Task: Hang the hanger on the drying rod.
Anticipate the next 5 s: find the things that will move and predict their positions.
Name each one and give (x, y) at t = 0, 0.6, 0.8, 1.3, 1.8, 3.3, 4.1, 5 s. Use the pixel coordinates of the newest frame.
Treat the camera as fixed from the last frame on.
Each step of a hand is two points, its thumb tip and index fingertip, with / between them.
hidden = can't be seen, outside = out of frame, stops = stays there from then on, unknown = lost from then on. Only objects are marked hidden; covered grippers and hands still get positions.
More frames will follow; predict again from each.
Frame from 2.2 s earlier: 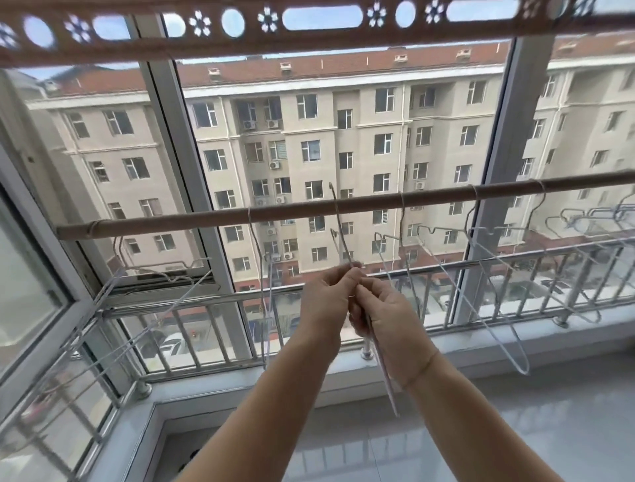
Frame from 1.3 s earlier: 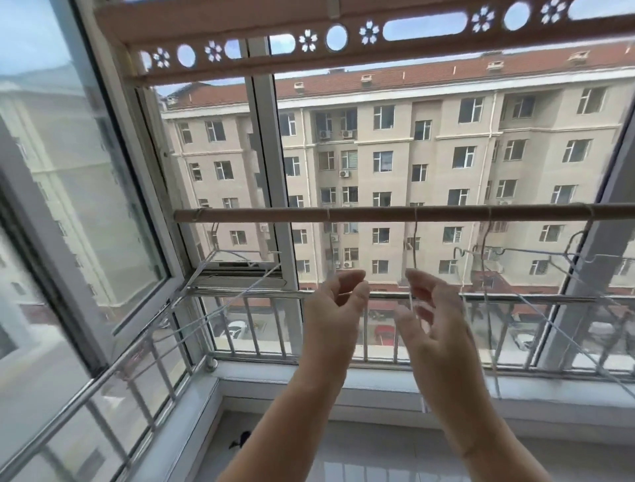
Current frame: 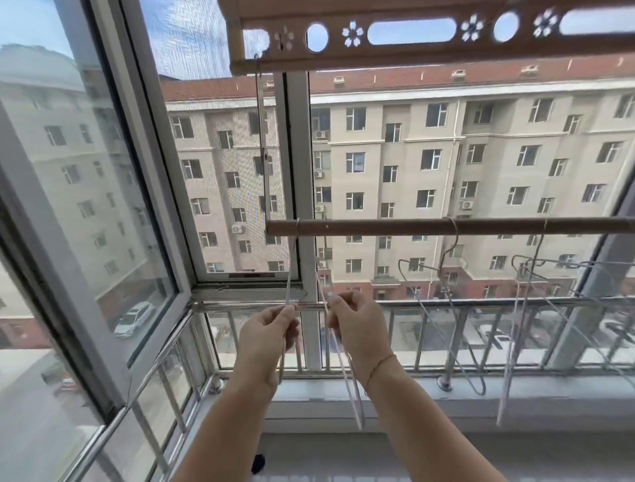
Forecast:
pale green wire hanger: (288, 303) (308, 318) (308, 318) (308, 318) (308, 318) (308, 318) (310, 307) (291, 299)
pinkish white wire hanger: (339, 333) (379, 343) (399, 403) (379, 460) (367, 411) (438, 360) (413, 331) (413, 331)
left hand: (292, 309)/(298, 309) (358, 290)/(364, 275) (368, 328)/(366, 308) (383, 412)/(380, 406) (356, 422)/(362, 420) (426, 307)/(435, 323) (305, 309)/(313, 304) (290, 278)/(304, 283)
right hand: (332, 295)/(327, 303) (369, 312)/(365, 323) (385, 350)/(382, 361) (374, 455)/(377, 461) (405, 419)/(401, 395) (424, 332)/(408, 330) (286, 345)/(285, 328) (308, 334)/(306, 322)

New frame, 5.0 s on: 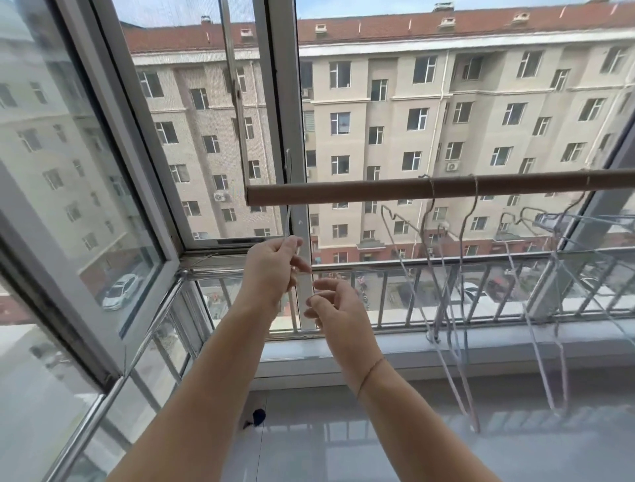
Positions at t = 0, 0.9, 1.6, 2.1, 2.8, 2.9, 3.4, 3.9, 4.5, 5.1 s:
pale green wire hanger: (294, 258) (292, 321) (315, 335) (334, 288) (295, 279) (295, 281) (287, 276) stops
pinkish white wire hanger: (437, 303) (437, 303) (437, 303) (437, 303) (437, 303) (437, 303) (437, 303) (452, 284) (427, 277) (371, 290)
gray wire hanger: (458, 283) (458, 283) (458, 283) (458, 283) (458, 283) (458, 283) (480, 266) (445, 259) (445, 247) (458, 257)
left hand: (291, 237)/(306, 242) (245, 350)/(263, 351) (258, 288)/(254, 270) (341, 283)/(351, 279) (297, 262)/(308, 260) (298, 262)/(305, 260) (445, 259)/(428, 250) (452, 260)/(452, 262) (427, 247)/(428, 254) (371, 256)/(374, 261)
right hand: (314, 295)/(310, 282) (326, 329)/(346, 281) (354, 362)/(330, 356) (338, 338)/(321, 324) (321, 304)/(324, 275) (358, 284)/(359, 251) (476, 244)/(478, 242) (446, 256)/(449, 270) (422, 241)/(419, 249) (455, 246)/(438, 253)

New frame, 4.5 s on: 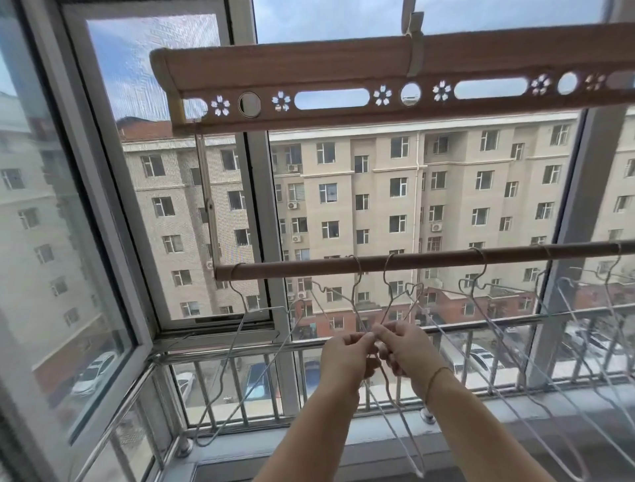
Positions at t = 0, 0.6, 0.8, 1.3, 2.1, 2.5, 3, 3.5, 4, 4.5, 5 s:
pale pink wire hanger: (496, 358) (496, 358) (496, 358) (496, 358) (496, 358) (507, 356) (465, 351) (441, 339) outside stops
pinkish white wire hanger: (372, 368) (318, 385) (310, 387) (308, 383) (333, 379) stops
gray wire hanger: (392, 333) (404, 343) (394, 343) (382, 351) outside stops
pale blue wire hanger: (566, 348) (566, 348) (566, 348) (566, 348) (566, 348) (630, 372) (608, 363) (579, 354) (532, 345) (532, 345) (609, 330)
left hand: (376, 334)/(378, 341) (321, 346)/(326, 351) (311, 349)/(316, 353) (310, 349)/(314, 352) (464, 337)/(461, 324) (515, 346)/(498, 336) (478, 356)/(502, 363) (462, 335)/(430, 320) outside outside outside
right hand: (373, 326)/(372, 334) (404, 330)/(390, 337) (397, 334)/(383, 339) (381, 335)/(369, 341) (532, 321)/(530, 313) (573, 343)/(580, 335) (533, 339)/(528, 321) (519, 328)/(514, 309) outside outside outside

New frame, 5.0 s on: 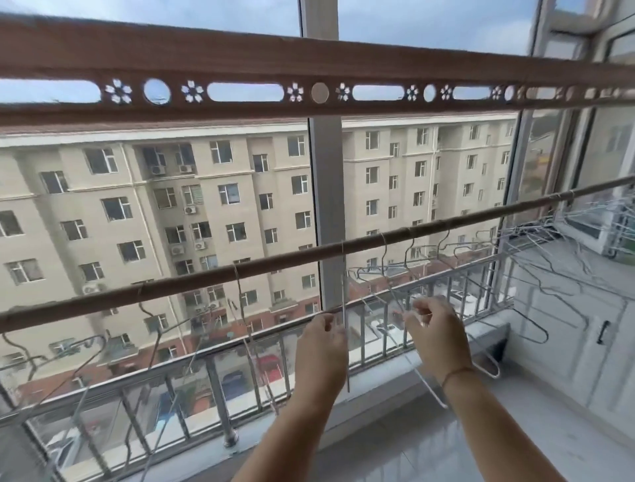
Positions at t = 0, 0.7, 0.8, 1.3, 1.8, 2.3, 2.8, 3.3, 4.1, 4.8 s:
pale blue wire hanger: (345, 323) (317, 333) (317, 329) (340, 327) (306, 339) (288, 341) (291, 341) (300, 340) (300, 340) hidden
light blue wire hanger: (397, 323) (365, 327) (360, 323) (372, 324) (365, 329) (342, 335) (332, 339) (321, 333) stops
lavender wire hanger: (432, 303) (432, 303) (432, 303) (432, 303) (432, 303) (432, 303) (432, 303) (427, 310) (413, 318) (373, 321)
white wire hanger: hidden hidden hidden hidden (493, 259) (493, 259) (493, 259) (476, 280) (531, 264) (521, 270)
left hand: (343, 320)/(338, 314) (346, 309)/(357, 327) (349, 305)/(359, 322) (368, 300)/(373, 302) (335, 307)/(341, 308) (313, 311)/(318, 311) (301, 306)/(295, 307) (439, 261)/(432, 259) (484, 241)/(465, 235) (539, 233)/(529, 233)
right hand: (405, 310)/(411, 304) (374, 298)/(373, 300) (372, 296)/(371, 298) (383, 288)/(381, 290) (381, 289)/(377, 289) (354, 293)/(349, 295) (355, 293)/(350, 291) (454, 263)/(456, 256) (473, 271)/(483, 276) (546, 240)/(545, 235)

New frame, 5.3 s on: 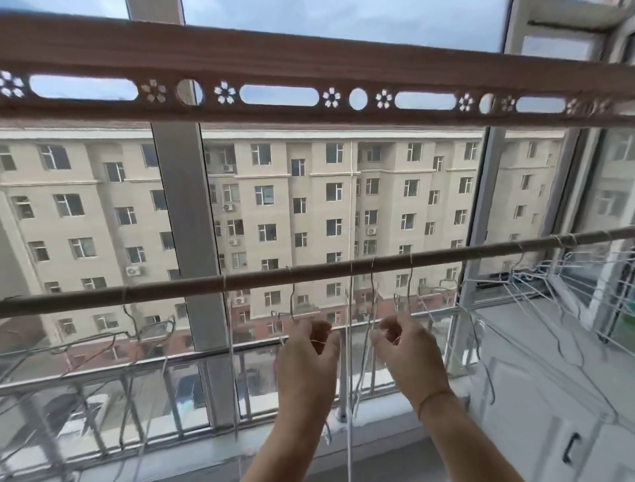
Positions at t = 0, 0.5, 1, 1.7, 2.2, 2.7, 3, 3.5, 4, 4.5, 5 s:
white wire hanger: (300, 353) (377, 328) stops
white wire hanger: (350, 373) (356, 370) (362, 370) (396, 340) (401, 336) (406, 340) (423, 333) (420, 335) (415, 323) stops
blue-gray wire hanger: (367, 343) (383, 345) (416, 341) (430, 337) (430, 337) (427, 339) (437, 328) (439, 324) (443, 332) (405, 341) (397, 343)
light blue wire hanger: hidden (442, 307) (442, 307) (470, 317) (522, 312) (525, 302) (525, 302) (525, 302) (525, 302) (476, 319) (461, 323)
gray wire hanger: hidden (532, 307) (532, 307) (532, 307) (532, 307) (532, 307) (532, 307) (532, 307) (538, 301) (562, 295) (562, 295)
left hand: (341, 325)/(336, 326) (378, 325)/(373, 329) (375, 323)/(373, 328) (441, 293)/(425, 275) (446, 281)/(436, 276) (424, 280)/(426, 277) (430, 276)/(434, 279) (418, 277)/(418, 278) (494, 265)/(490, 263) (477, 259)/(471, 256) (476, 265)/(474, 260)
right hand: (373, 328)/(379, 323) (381, 325)/(388, 317) (416, 317)/(415, 311) (452, 302)/(461, 296) (466, 279)/(471, 278) (431, 272)/(429, 281) (453, 263)/(451, 275) (473, 258)/(470, 266) (508, 258)/(517, 260) (474, 258)/(466, 260) (481, 261)/(478, 264)

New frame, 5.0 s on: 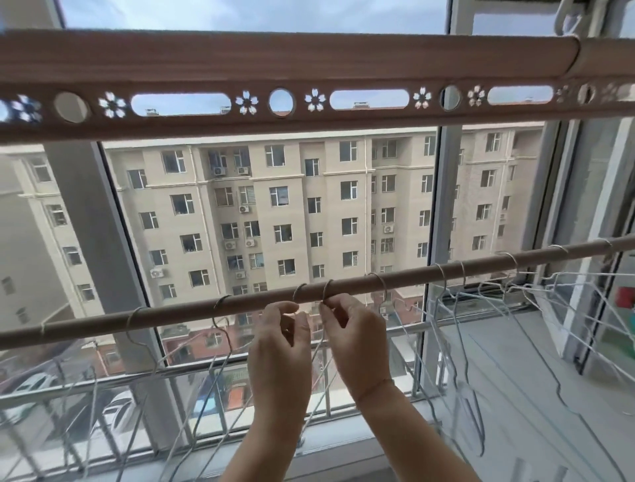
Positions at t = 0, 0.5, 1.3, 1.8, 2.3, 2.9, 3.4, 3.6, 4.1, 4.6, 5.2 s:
blue-gray wire hanger: (290, 383) (295, 380) (294, 367) (294, 367) (294, 367) (294, 367) (294, 367) (294, 367) (294, 367) (294, 367) hidden
light blue wire hanger: (325, 373) (382, 384) (355, 377) (366, 351) stops
gray wire hanger: (392, 358) (392, 358) (423, 366) (444, 359) (497, 348) (496, 337) (522, 333) (517, 336) (523, 326) (510, 323) (510, 323)
gray wire hanger: (446, 353) (446, 353) (446, 353) (451, 354) (511, 324) (524, 319) (547, 311) (543, 309) (571, 319) (554, 318) (537, 305)
pale blue wire hanger: (469, 358) (469, 358) (469, 358) (481, 341) (548, 327) (559, 317) (571, 316) (569, 320) (586, 315) (594, 324) (587, 316)
left hand: (302, 310)/(301, 304) (357, 315)/(355, 313) (373, 309)/(371, 306) (421, 296)/(418, 294) (483, 283)/(473, 276) (469, 278)/(468, 278) (496, 275)/(498, 277) (505, 277)/(500, 280) (529, 275)/(523, 280) (594, 273)/(584, 268) (604, 267)/(589, 258)
right hand: (319, 303)/(317, 305) (376, 298)/(375, 298) (406, 285)/(405, 282) (454, 278)/(460, 285) (511, 271)/(511, 275) (511, 267)/(510, 268) (532, 256)/(529, 269) (531, 261)/(534, 267) (568, 252)/(566, 265) (576, 253)/(573, 263) (597, 243)/(599, 256)

